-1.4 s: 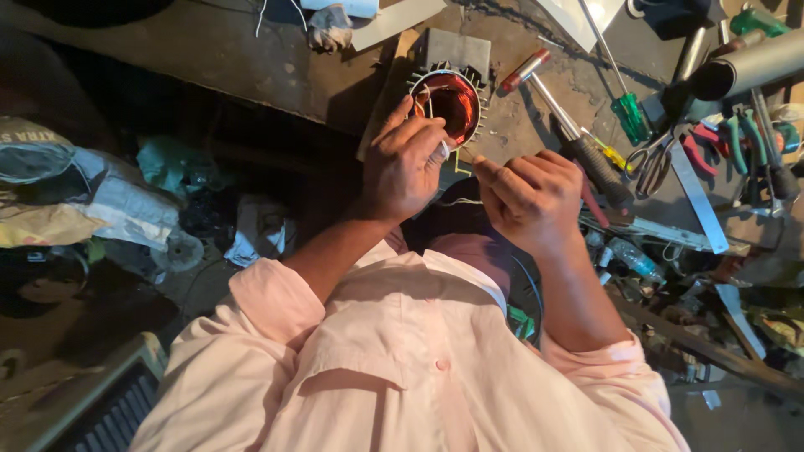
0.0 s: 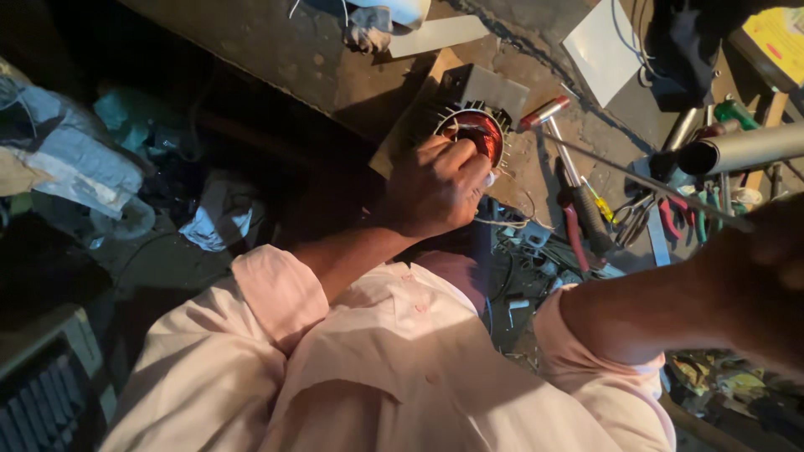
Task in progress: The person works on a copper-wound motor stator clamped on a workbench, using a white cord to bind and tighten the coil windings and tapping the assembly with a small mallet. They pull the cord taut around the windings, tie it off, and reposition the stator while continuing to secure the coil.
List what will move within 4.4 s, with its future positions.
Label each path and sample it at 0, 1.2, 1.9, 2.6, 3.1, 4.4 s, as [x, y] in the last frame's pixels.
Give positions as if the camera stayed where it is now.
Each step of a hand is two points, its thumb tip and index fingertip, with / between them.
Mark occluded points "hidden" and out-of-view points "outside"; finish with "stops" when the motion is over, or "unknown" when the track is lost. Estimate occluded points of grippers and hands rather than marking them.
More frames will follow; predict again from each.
copper-wound motor stator: [471, 136] [472, 132] [472, 133] [474, 144] [473, 152] [467, 164]
white binding cord: [492, 188] [491, 180] [497, 208] [481, 192] [459, 188] [457, 188]
long green-handled screwdriver: [685, 198] hidden hidden [697, 165] [595, 136] [585, 160]
left hand: [490, 177]/[477, 175] [494, 169]/[477, 172] [485, 168]/[478, 166] [477, 184]/[471, 181] [462, 179]/[458, 172] [464, 182]/[455, 171]
right hand: outside/[776, 244] [775, 183]/[730, 149] [659, 294]/[670, 255] [789, 240]/[793, 239] [571, 165]/[574, 159] [515, 158]/[513, 154]

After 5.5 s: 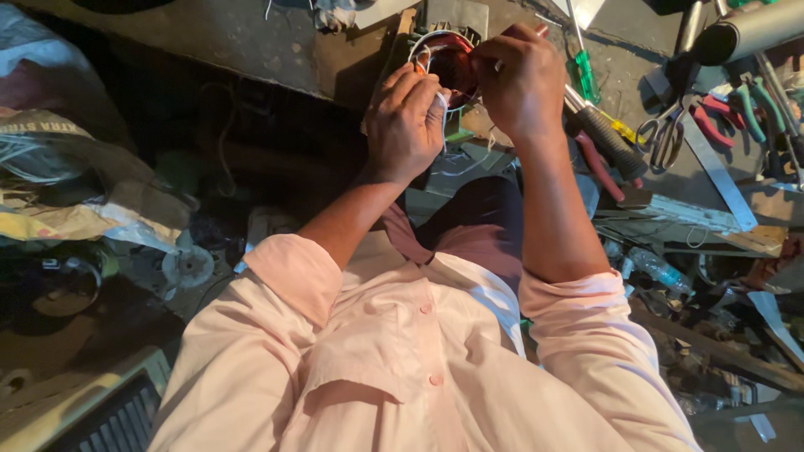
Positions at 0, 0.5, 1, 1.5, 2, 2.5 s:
right hand: [477, 57]/[477, 53] [464, 49]/[480, 46] [480, 60]/[485, 60] [477, 126]/[471, 109] [501, 59]/[496, 46] [461, 60]/[462, 37]

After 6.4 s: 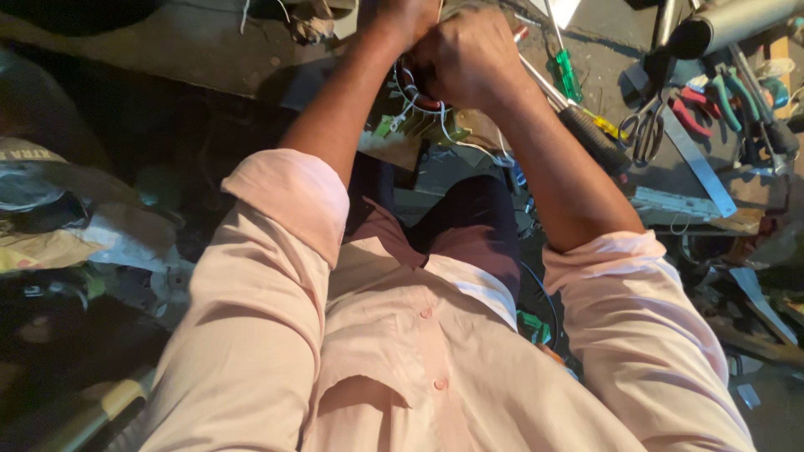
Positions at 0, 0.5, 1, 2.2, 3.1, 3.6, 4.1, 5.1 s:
white binding cord: [443, 121] [442, 54] [446, 80] [419, 44] [433, 83] [433, 83] [428, 66] [435, 89]
right hand: [432, 79]/[422, 70] [448, 128]/[451, 126] [556, 328]/[543, 286] [429, 84]/[440, 77] [473, 75]/[462, 71] [423, 41]/[417, 28] [426, 36]/[431, 32] [427, 21]/[432, 10]

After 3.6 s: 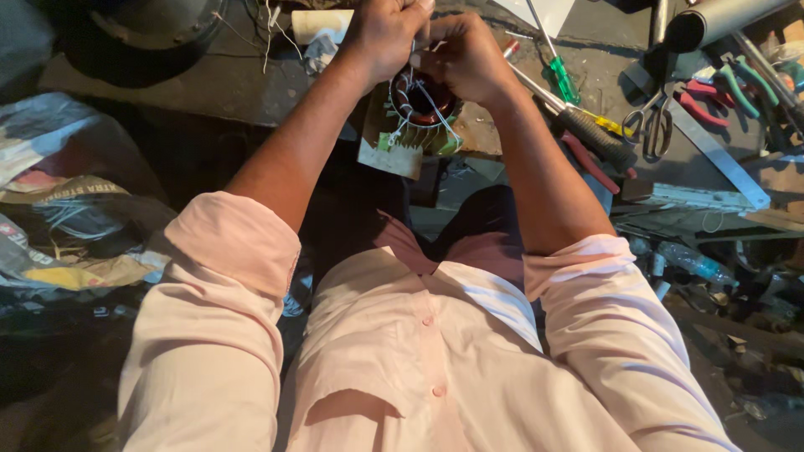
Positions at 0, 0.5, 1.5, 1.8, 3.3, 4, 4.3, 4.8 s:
copper-wound motor stator: [423, 95] [423, 95] [428, 97] [421, 97] [432, 93] [420, 84] stops
white binding cord: [426, 95] [421, 82] [429, 101] [412, 50] [435, 142] [461, 118] [476, 98] [477, 91]
small red-headed mallet: [558, 108] [558, 108] [558, 108] [558, 108] [558, 108] [558, 108] [537, 84] [495, 65]
left hand: outside/[424, 36] outside [398, 75]/[403, 79] [407, 66]/[411, 63] [408, 74]/[407, 69] [441, 97]/[425, 109] [470, 101]/[456, 110] [471, 100]/[461, 104]
right hand: [414, 60]/[407, 49] [417, 55]/[421, 51] [416, 42]/[419, 32] [417, 89]/[433, 84] [428, 180]/[436, 193] [506, 107]/[515, 109] [536, 100]/[549, 85] [514, 83]/[483, 50]

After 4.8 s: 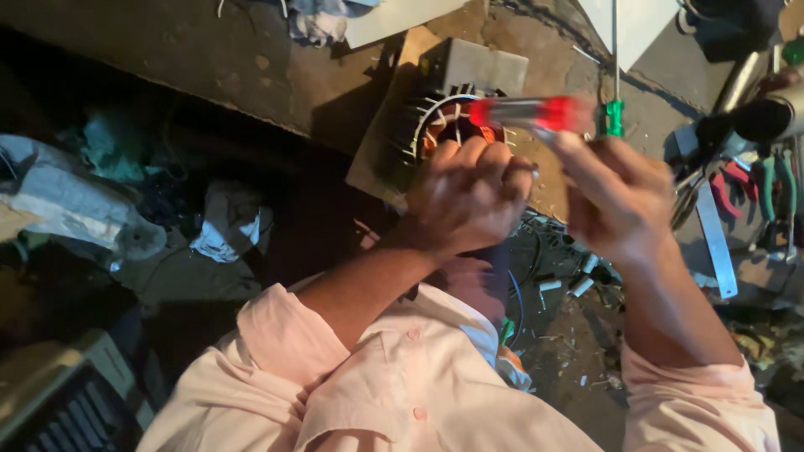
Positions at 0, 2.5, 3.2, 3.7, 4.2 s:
copper-wound motor stator: [459, 128] [466, 162] [487, 174] [466, 153] [451, 128]
white binding cord: [533, 171] hidden [481, 213] [460, 204] [447, 205]
small red-headed mallet: [565, 141] [590, 207] stops
right hand: [576, 165]/[562, 128] [520, 169]/[572, 132] [456, 252]/[496, 199] [450, 276]/[451, 282] [455, 251]/[454, 257]

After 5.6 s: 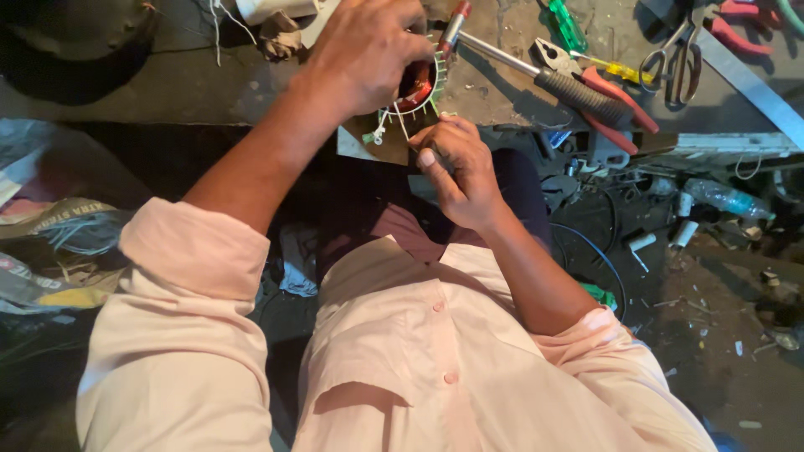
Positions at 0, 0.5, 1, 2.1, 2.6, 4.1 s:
copper-wound motor stator: [412, 78] [404, 70] [409, 72] [406, 71] [408, 69] [392, 54]
white binding cord: [401, 119] [397, 106] [401, 115] [398, 112] [401, 107] [442, 79]
left hand: [409, 56]/[434, 51] [385, 34]/[398, 22] [392, 33]/[396, 26] [392, 40]/[404, 36] [394, 43]/[405, 33] [439, 86]/[425, 88]
right hand: [421, 153]/[427, 162] [423, 149]/[429, 164] [421, 150]/[431, 165] [422, 151]/[429, 164] [427, 143]/[440, 160] outside

